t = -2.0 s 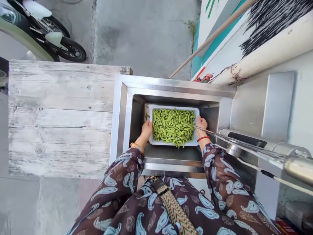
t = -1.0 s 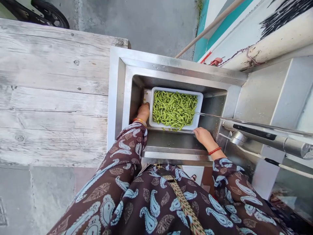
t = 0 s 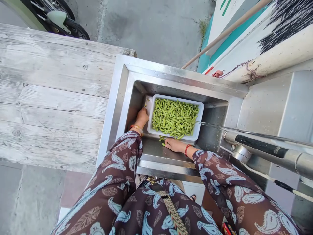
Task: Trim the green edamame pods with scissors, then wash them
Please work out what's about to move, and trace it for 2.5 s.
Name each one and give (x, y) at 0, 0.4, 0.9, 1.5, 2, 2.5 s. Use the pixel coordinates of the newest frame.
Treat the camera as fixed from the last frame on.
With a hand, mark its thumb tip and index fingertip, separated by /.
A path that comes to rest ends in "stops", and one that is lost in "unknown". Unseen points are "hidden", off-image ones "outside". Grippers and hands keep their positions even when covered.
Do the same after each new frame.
left hand: (147, 114)/(147, 112) (165, 118)/(167, 109) (176, 117)/(173, 106) (174, 115)/(168, 105) (177, 110)/(171, 102) (172, 115)/(161, 106)
right hand: (166, 146)/(166, 147) (180, 124)/(177, 120) (177, 116)/(179, 111) (179, 113)/(181, 108) (180, 108)/(182, 106) (185, 109)/(189, 107)

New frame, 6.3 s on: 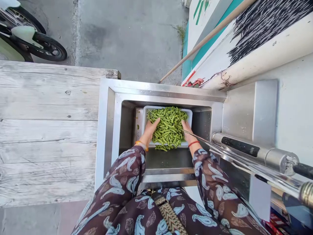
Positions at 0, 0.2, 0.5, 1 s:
left hand: (160, 119)/(154, 118) (166, 123)/(161, 119) (163, 129)/(161, 120) (167, 124)/(163, 115)

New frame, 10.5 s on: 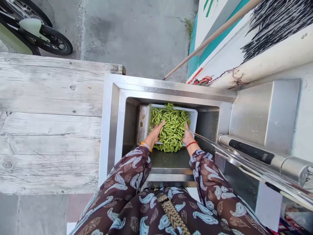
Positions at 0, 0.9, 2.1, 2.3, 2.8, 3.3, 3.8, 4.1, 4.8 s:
metal faucet handle: hidden hidden hidden hidden (235, 158) (235, 158) (221, 150) (218, 148) hidden
left hand: (166, 120)/(165, 118) (168, 123)/(164, 115) (165, 132)/(171, 122) (164, 134)/(168, 123) (147, 125)/(144, 119) (146, 129)/(144, 123) (147, 129)/(144, 123) stops
right hand: (182, 120)/(176, 118) (181, 123)/(180, 117) (175, 130)/(174, 120) (179, 126)/(181, 116) (196, 130)/(196, 121) (206, 150)/(203, 138) (211, 150)/(205, 147) (219, 151)/(213, 146) (234, 169)/(224, 159)

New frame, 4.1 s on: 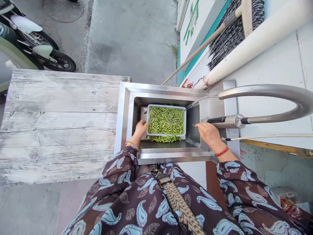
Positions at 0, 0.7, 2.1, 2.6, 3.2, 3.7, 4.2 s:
metal faucet handle: (200, 127) hidden (211, 130) stops
right hand: (200, 128)/(197, 127) (208, 135)/(202, 131) (175, 119)/(172, 117) (189, 120)/(187, 118) (191, 124)/(193, 114) (185, 122)/(186, 118) (195, 119)/(196, 113)

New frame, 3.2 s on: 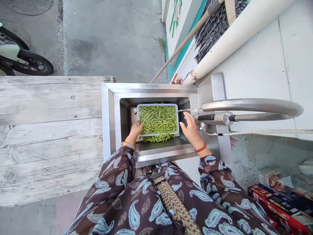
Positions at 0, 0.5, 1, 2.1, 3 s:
right hand: (182, 122)/(184, 112) (178, 120)/(179, 116) (187, 116)/(187, 111) (189, 122)/(187, 117) (192, 120)/(189, 118)

